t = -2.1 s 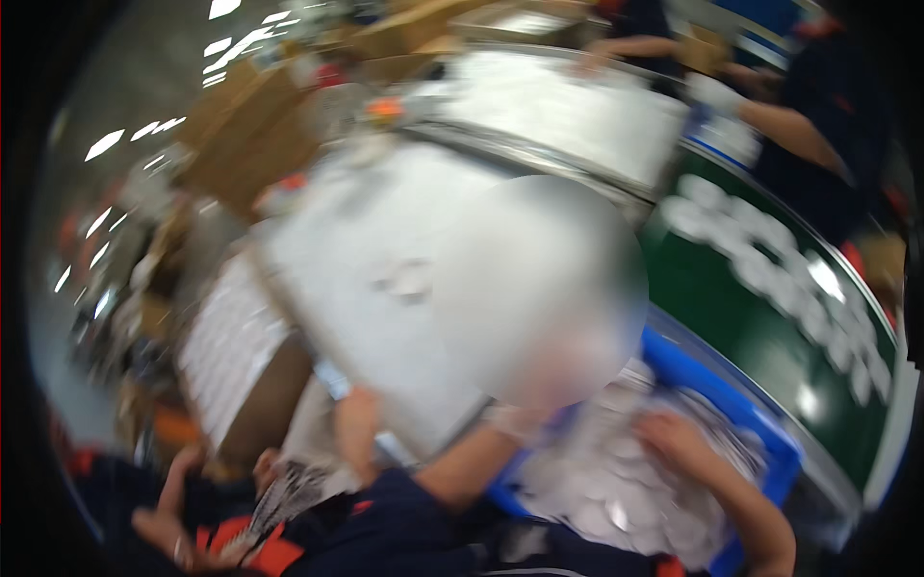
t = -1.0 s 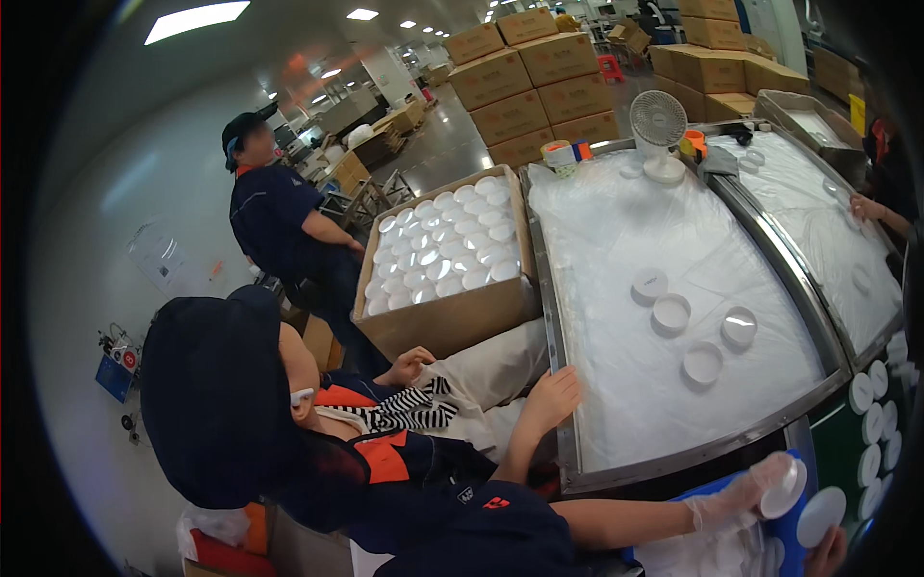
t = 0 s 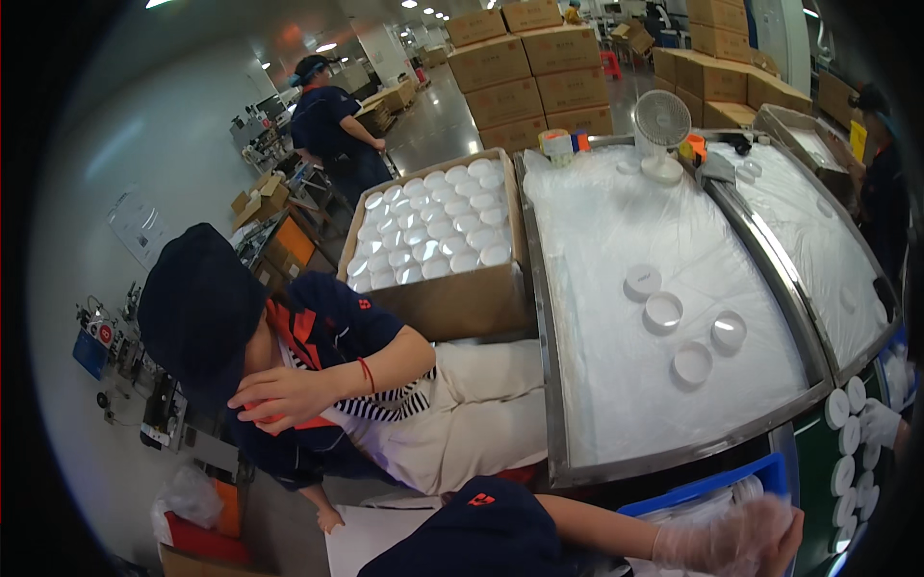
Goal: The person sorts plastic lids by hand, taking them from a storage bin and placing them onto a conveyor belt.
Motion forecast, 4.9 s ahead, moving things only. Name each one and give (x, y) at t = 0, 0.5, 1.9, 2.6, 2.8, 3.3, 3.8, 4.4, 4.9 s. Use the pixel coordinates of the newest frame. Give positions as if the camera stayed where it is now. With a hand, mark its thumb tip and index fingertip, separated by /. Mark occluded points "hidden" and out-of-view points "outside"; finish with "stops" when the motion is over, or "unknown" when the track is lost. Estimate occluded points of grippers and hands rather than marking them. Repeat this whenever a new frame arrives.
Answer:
white plastic lid: hidden hidden (851, 423) (779, 566) (804, 435) (784, 397) (784, 397) hidden hidden
white plastic lid: hidden hidden (847, 474) (847, 474) (847, 474) (847, 474) hidden (822, 550) (824, 521)
thin white liner disc: hidden hidden (803, 552) (775, 571) hidden hidden hidden hidden hidden
left hand: (771, 528)/(780, 512) (754, 531)/(759, 524) (835, 443)/(848, 409) (779, 570)/(788, 557) (800, 419)/(795, 425) (822, 473)/(846, 429) unknown
right hand: (772, 528)/(786, 508) (754, 548)/(772, 528) (803, 571)/(798, 574) outside outside outside unknown

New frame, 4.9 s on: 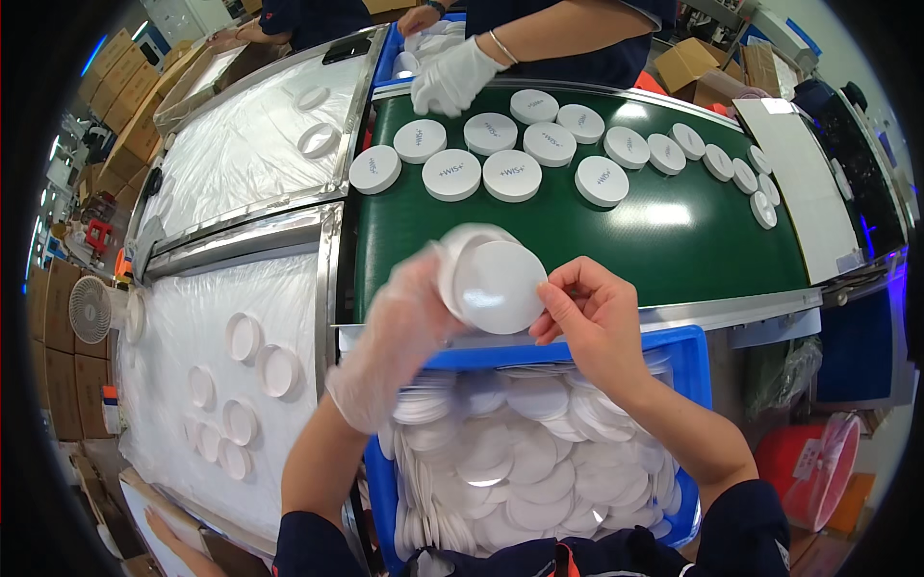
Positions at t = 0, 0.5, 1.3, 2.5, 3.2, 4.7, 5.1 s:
white plastic lid: (471, 268) (280, 382) hidden hidden hidden hidden hidden
white plastic lid: (375, 169) (375, 169) (384, 170) (299, 399) (384, 434) hidden hidden
white plastic lid: (452, 175) (452, 175) (452, 175) (452, 175) (570, 346) (349, 406) (349, 406)
white plastic lid: (511, 176) (511, 176) (511, 176) (511, 176) (511, 176) (589, 278) (445, 296)
thin white liner disc: (501, 287) (279, 383) hidden hidden hidden hidden hidden
thin white liner disc: hidden hidden (524, 380) (300, 400) (384, 434) hidden hidden
thin white liner disc: hidden hidden hidden hidden hidden (658, 295) (446, 296)
left hand: (445, 249)/(470, 241) (276, 378)/(283, 359) (394, 201)/(377, 146) (293, 372)/(273, 346) (550, 312)/(566, 293) (564, 230)/(561, 226) (412, 287)/(416, 272)
right hand: (537, 295)/(541, 306) (517, 430)/(542, 413) (545, 380)/(555, 380) (547, 458)/(542, 453) (611, 339)/(615, 345) (671, 299)/(672, 313) (628, 409)/(652, 397)

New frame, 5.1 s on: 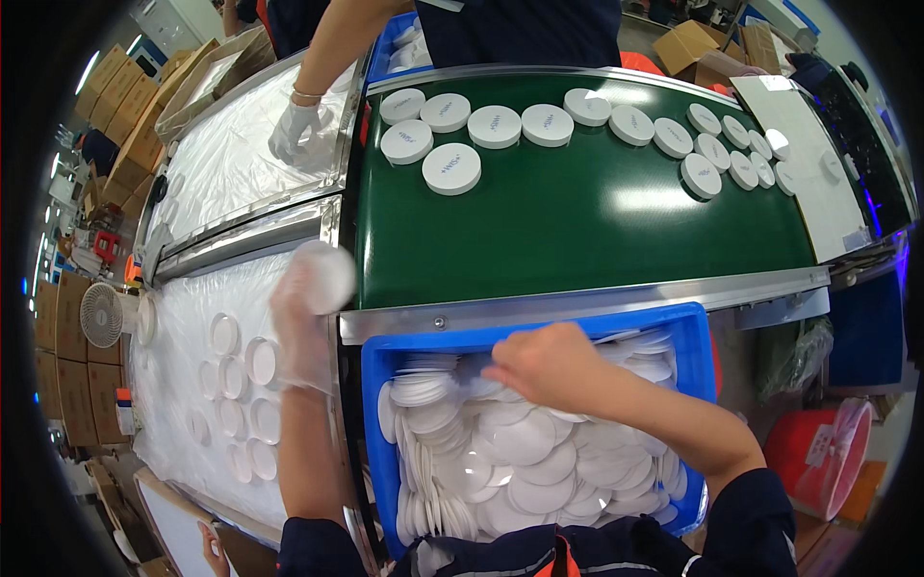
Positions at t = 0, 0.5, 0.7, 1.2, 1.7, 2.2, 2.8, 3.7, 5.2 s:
white plastic lid: (323, 278) (297, 312) (297, 312) (297, 312) (297, 312) hidden hidden hidden hidden
white plastic lid: (450, 169) (450, 169) (441, 167) (467, 326) (479, 357) (314, 309) hidden hidden hidden
white plastic lid: (406, 141) (406, 141) (406, 141) (406, 141) (406, 141) (406, 141) (427, 134) (564, 411) hidden
thin white liner disc: (323, 278) (297, 312) (297, 312) (297, 312) (297, 312) hidden hidden hidden hidden
left hand: (300, 273)/(313, 262) (385, 204)/(356, 171) (471, 182)/(431, 140) (410, 303)/(471, 287) (470, 336)/(456, 312) (326, 311)/(291, 292) (444, 159)/(411, 120) (547, 394)/(525, 365) (543, 258)/(482, 218)
right hand: (489, 380)/(518, 370) (537, 395)/(553, 392) (547, 397)/(558, 394) (590, 373)/(586, 368) (557, 382)/(577, 371) (595, 456)/(589, 441) (602, 447)/(602, 438) (617, 440)/(633, 427) (666, 312)/(669, 317)

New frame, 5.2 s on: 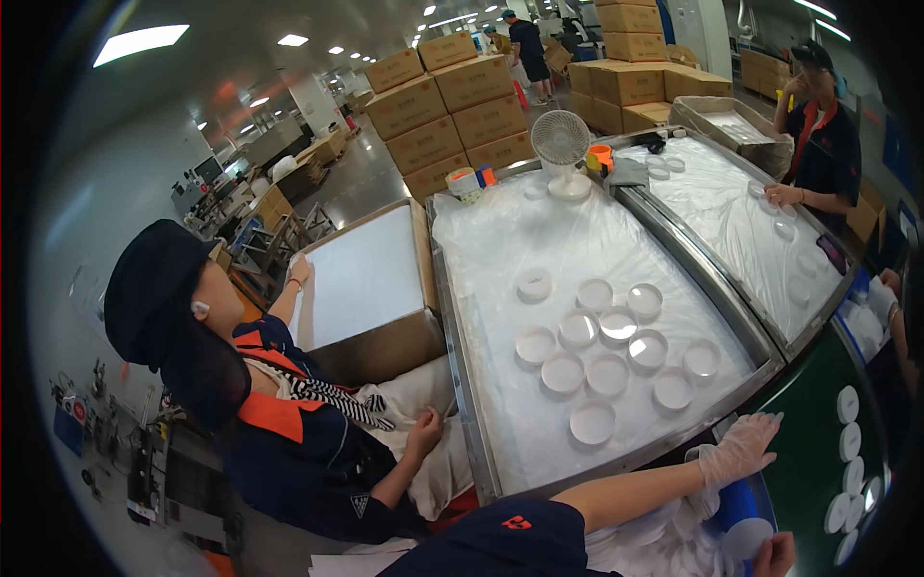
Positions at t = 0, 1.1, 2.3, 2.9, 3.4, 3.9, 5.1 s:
white plastic lid: hidden hidden (817, 429) (741, 537) (725, 557) hidden hidden
white plastic lid: hidden hidden (847, 475) (847, 475) (847, 475) (847, 475) (783, 523)
thin white liner disc: (748, 539) (754, 521) (800, 515) (743, 542) (728, 558) hidden hidden
left hand: (769, 458)/(778, 411) (767, 453)/(771, 419) (837, 411)/(836, 407) (748, 550)/(755, 535) (738, 566)/(745, 548) (657, 447)/(643, 443) (772, 503)/(774, 511)
right hand: (767, 539)/(763, 544) (772, 524)/(768, 531) (799, 531)/(796, 534) (755, 549)/(759, 552) (740, 565)/(753, 548) outside/(694, 562) (693, 568)/(691, 568)

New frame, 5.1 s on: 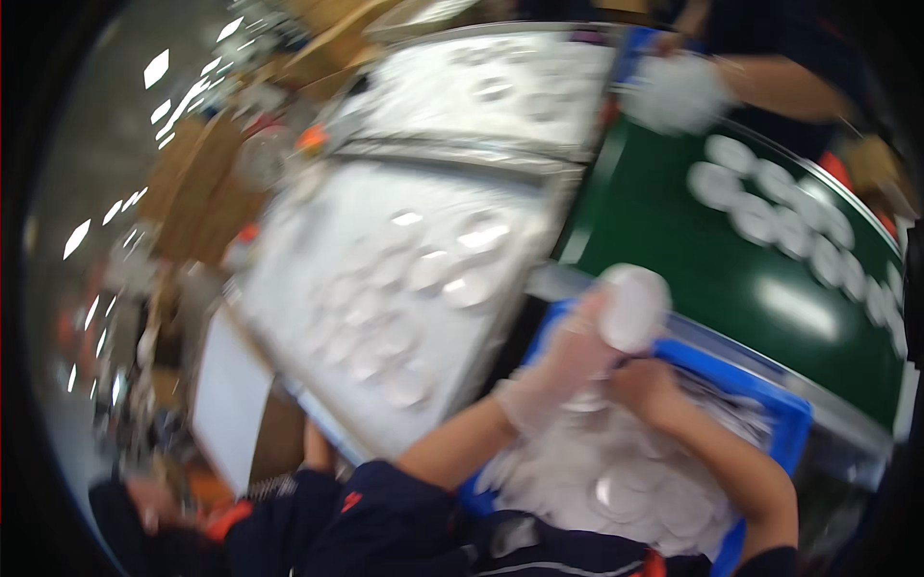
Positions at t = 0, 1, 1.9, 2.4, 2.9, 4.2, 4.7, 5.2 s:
white plastic lid: (631, 307) (448, 318) hidden hidden hidden hidden hidden hidden
white plastic lid: (712, 185) (712, 185) (646, 204) (260, 413) (299, 355) (649, 439) (511, 225) (494, 237)
thin white liner disc: hidden hidden hidden hidden (657, 377) (641, 416) hidden hidden
left hand: (608, 296)/(631, 297) (433, 311)/(446, 308) (659, 223)/(639, 183) (309, 339)/(294, 338) (282, 362)/(296, 339) (659, 417)/(657, 378) (541, 233)/(532, 233) (507, 248)/(501, 248)
right hand: (624, 388)/(624, 388) (620, 420)/(645, 429) (589, 456)/(595, 448) (654, 419)/(657, 418) (676, 382)/(677, 390) (659, 414)/(663, 392) (616, 453)/(619, 419) (572, 495)/(570, 476)

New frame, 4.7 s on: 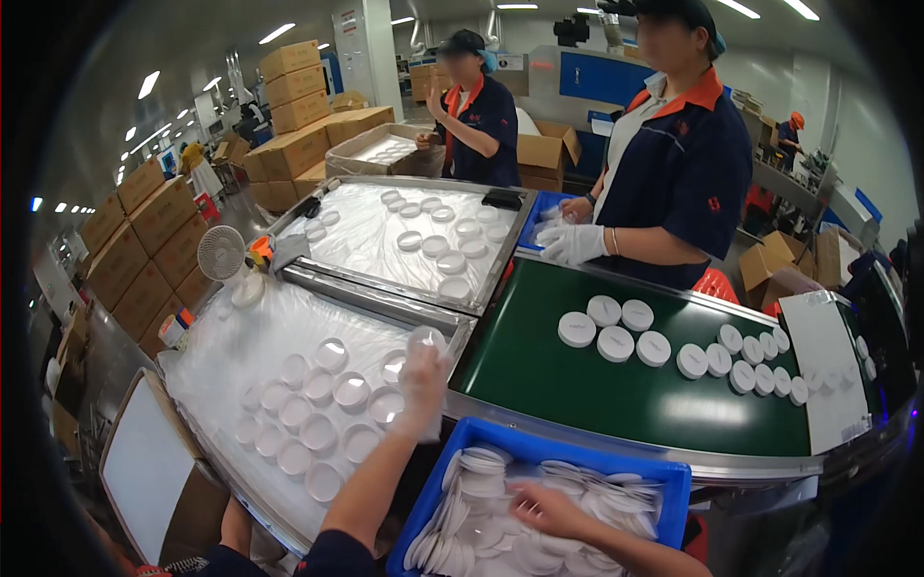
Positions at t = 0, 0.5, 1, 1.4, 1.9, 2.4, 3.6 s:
white plastic lid: (426, 348) (410, 360) hidden hidden hidden hidden hidden
white plastic lid: (576, 329) (576, 329) (576, 329) (544, 333) (541, 463) hidden hidden
white plastic lid: (615, 343) (615, 343) (615, 343) (615, 343) (615, 343) (615, 343) (415, 397)
left hand: (443, 359)/(437, 359) (416, 373)/(411, 372) (506, 352)/(497, 317) (550, 323)/(533, 315) (532, 449)/(532, 441) (385, 368)/(377, 333) (403, 387)/(406, 378)
right hand: (510, 513)/(508, 489) (481, 558)/(477, 543) (497, 539)/(503, 536) (492, 541)/(493, 537) (557, 470)/(569, 474) (548, 530)/(552, 525) (596, 523)/(598, 522)

